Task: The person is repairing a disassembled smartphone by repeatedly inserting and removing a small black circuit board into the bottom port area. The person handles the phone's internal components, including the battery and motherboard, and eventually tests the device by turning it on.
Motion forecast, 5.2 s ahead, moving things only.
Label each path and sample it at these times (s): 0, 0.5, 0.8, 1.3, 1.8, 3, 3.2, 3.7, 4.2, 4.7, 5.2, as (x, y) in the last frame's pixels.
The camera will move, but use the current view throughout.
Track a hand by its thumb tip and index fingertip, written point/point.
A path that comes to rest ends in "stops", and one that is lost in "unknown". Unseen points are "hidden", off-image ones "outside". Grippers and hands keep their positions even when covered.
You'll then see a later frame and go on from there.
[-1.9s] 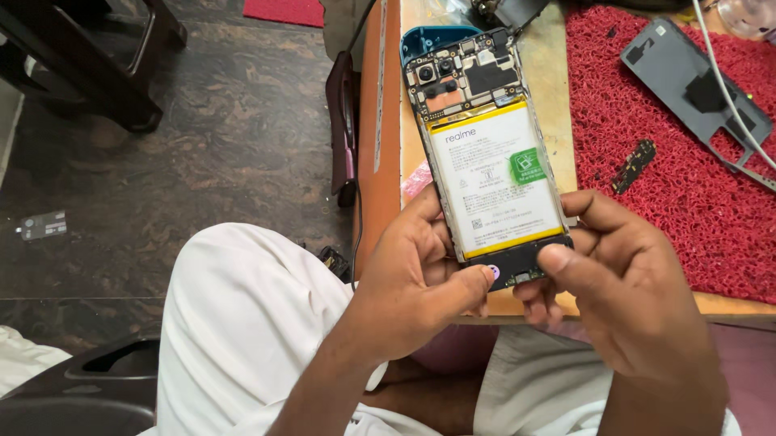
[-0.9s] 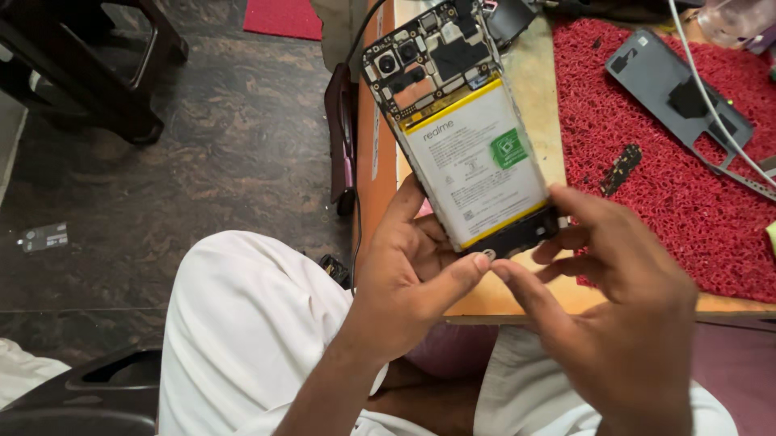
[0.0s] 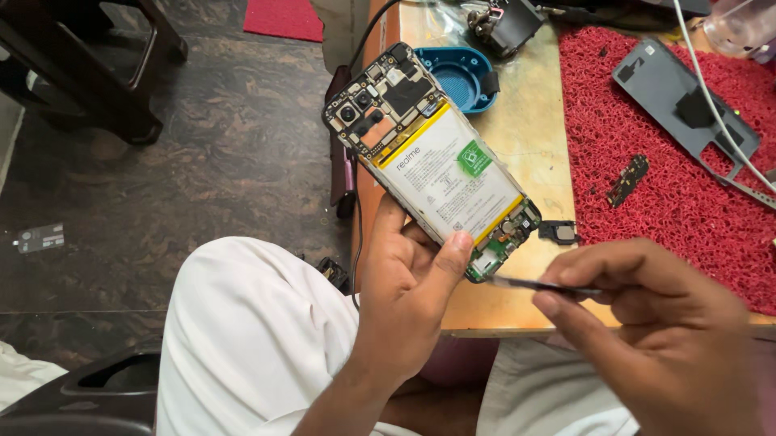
black speaker cover board with round sticker: (548, 286) (609, 237) (570, 232) (593, 232) hidden hidden hidden hidden (592, 225) (592, 231) (601, 236)
left hand: (465, 237)/(446, 188) (465, 238)/(453, 191) (462, 239)/(449, 186) (467, 242)/(453, 193) (473, 245)/(458, 193) (477, 248)/(460, 190) (475, 246)/(457, 192) (477, 246)/(457, 192) (470, 239)/(451, 185) (469, 240)/(449, 187) (471, 238)/(443, 173)
right hand: (553, 303)/(566, 275) (629, 223)/(647, 193) (572, 235)/(577, 209) (519, 248)/(527, 224) (515, 249)/(531, 224) (523, 248)/(535, 227) (507, 252)/(526, 234) (517, 240)/(532, 233) (587, 215)/(571, 209) (607, 209)/(599, 200) (602, 237)/(610, 213)

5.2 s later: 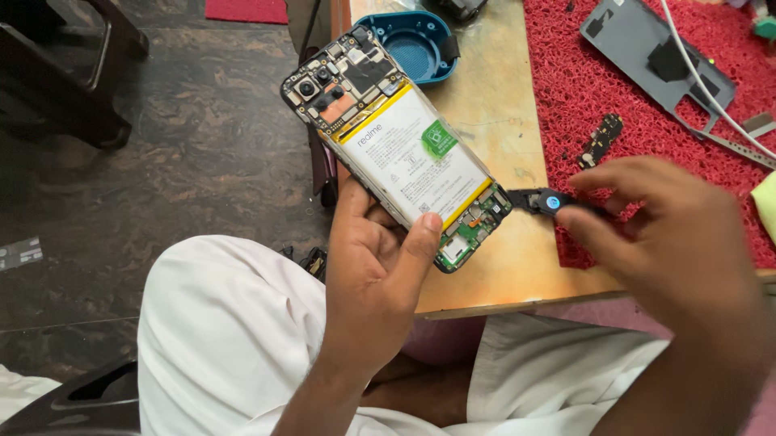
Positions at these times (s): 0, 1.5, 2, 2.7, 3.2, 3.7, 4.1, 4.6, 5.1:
opened Realme smartphone with exposed battery: (396, 149) (402, 149) (406, 155) (428, 177) (429, 183) (438, 179) (436, 176) (431, 162) (430, 156)
black speaker cover board with round sticker: (574, 207) (651, 166) (658, 163) (649, 183) (639, 211) (495, 266) (481, 267) (483, 249) (490, 239)
left hand: (433, 219)/(401, 153) (436, 220)/(406, 154) (435, 223)/(410, 156) (449, 235)/(427, 155) (447, 241)/(426, 161) (447, 238)/(438, 166) (448, 236)/(438, 167) (441, 228)/(429, 165) (462, 248)/(431, 164)
right hand: (574, 208)/(582, 182) (689, 187)/(681, 136) (698, 194)/(718, 145) (696, 205)/(710, 170) (687, 242)/(708, 196) (489, 305)/(485, 278) (501, 296)/(490, 262) (483, 272)/(476, 178) (490, 253)/(466, 190)

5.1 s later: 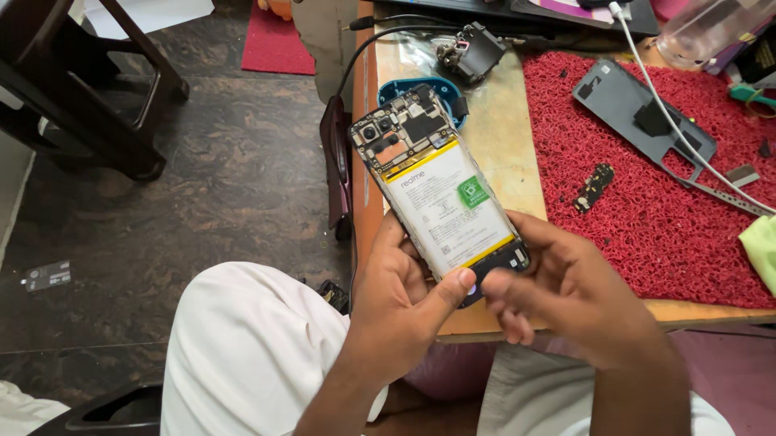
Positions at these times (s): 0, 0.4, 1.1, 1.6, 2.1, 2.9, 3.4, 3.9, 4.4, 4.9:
opened Realme smartphone with exposed battery: (441, 195) (441, 191) (438, 181) (436, 182) (440, 185) (433, 187) (435, 190) (437, 201) (429, 192) (425, 189)
black speaker cover board with round sticker: (493, 268) (488, 273) (485, 271) (483, 270) (487, 272) (484, 276) (483, 277) (484, 279) (485, 265) (477, 268)
left hand: (468, 274)/(441, 201) (489, 296)/(441, 192) (481, 289)/(439, 197) (474, 284)/(435, 195) (478, 286)/(430, 186) (474, 276)/(415, 178) (472, 274)/(410, 167) (476, 272)/(418, 165) (463, 259)/(414, 174) (444, 246)/(417, 184)
right hand: (493, 280)/(472, 225) (510, 254)/(482, 223) (501, 274)/(480, 230) (508, 272)/(479, 237) (509, 270)/(482, 237) (511, 267)/(474, 251) (516, 266)/(474, 241) (505, 257)/(470, 229) (489, 287)/(514, 208) (463, 293)/(492, 229)

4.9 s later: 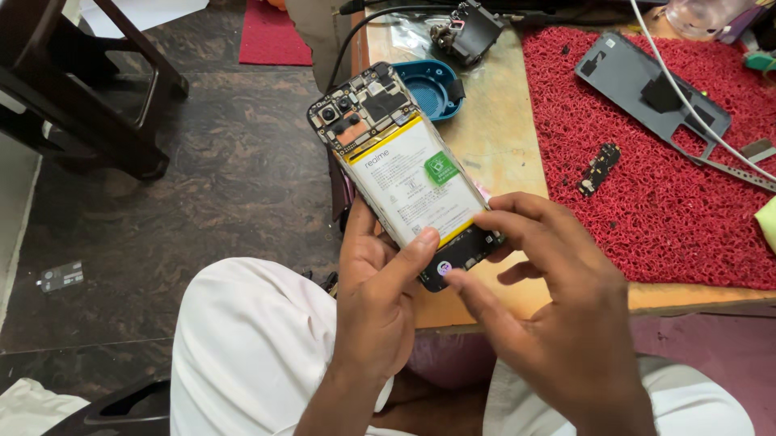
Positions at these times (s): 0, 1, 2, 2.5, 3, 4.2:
black speaker cover board with round sticker: (461, 257) (532, 257) (570, 207) stops
left hand: (430, 235)/(402, 172) (440, 242)/(395, 161) (437, 241)/(389, 155) stops
right hand: (451, 282)/(478, 215) (545, 269)/(558, 229) (497, 273)/(494, 241) (490, 275)/(487, 247) (484, 279)/(479, 258) (480, 278)/(486, 251)

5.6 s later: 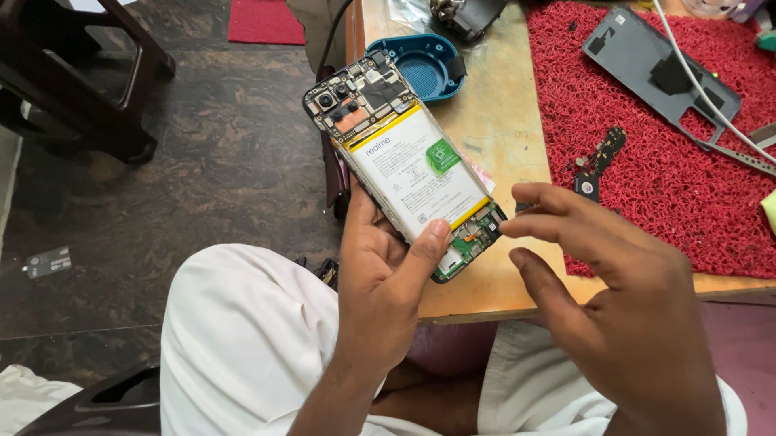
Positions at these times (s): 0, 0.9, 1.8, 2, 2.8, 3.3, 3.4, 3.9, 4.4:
opened Realme smartphone with exposed battery: (406, 167) (409, 164) (431, 172) stops
black speaker cover board with round sticker: (588, 194) (593, 195) (485, 265) (484, 269) (469, 273) (471, 262) (472, 260) (468, 267) (474, 259)
left hand: (442, 228)/(400, 151) (444, 227)/(411, 156) (449, 237)/(434, 168) (448, 236)/(436, 167) (441, 233)/(438, 171) (435, 227)/(436, 166) (433, 224)/(436, 167) (443, 231)/(437, 171) (447, 236)/(440, 173)
right hand: (513, 261)/(507, 218) (590, 220)/(615, 187) (520, 255)/(504, 239) (518, 256)/(507, 244) (496, 243)/(494, 232) (506, 233)/(508, 220) (509, 233)/(510, 222) (497, 248)/(485, 242) (516, 254)/(510, 212)

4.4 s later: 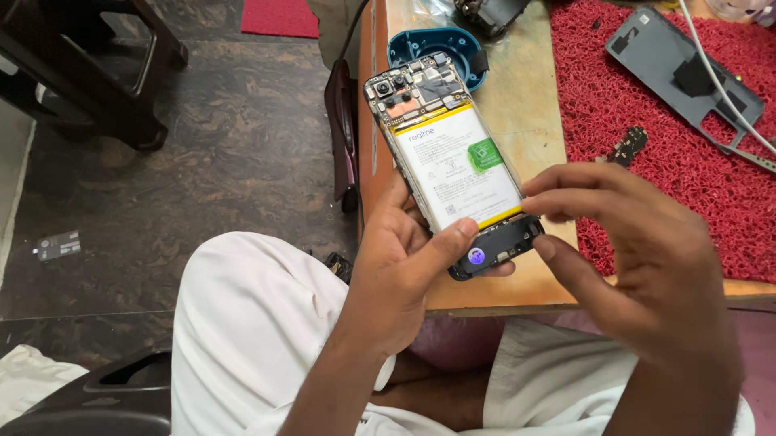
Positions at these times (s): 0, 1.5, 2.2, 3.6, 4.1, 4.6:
black speaker cover board with round sticker: (496, 247) (654, 162) hidden (662, 178) (652, 176) (551, 212)
left hand: (469, 224)/(461, 163) (473, 232)/(442, 138) (471, 228)/(458, 157) stops
right hand: (537, 244)/(533, 202) (659, 188)/(663, 165) (599, 162)/(606, 147) (640, 195)/(656, 164) (658, 199)/(666, 171) (580, 246)/(581, 205)

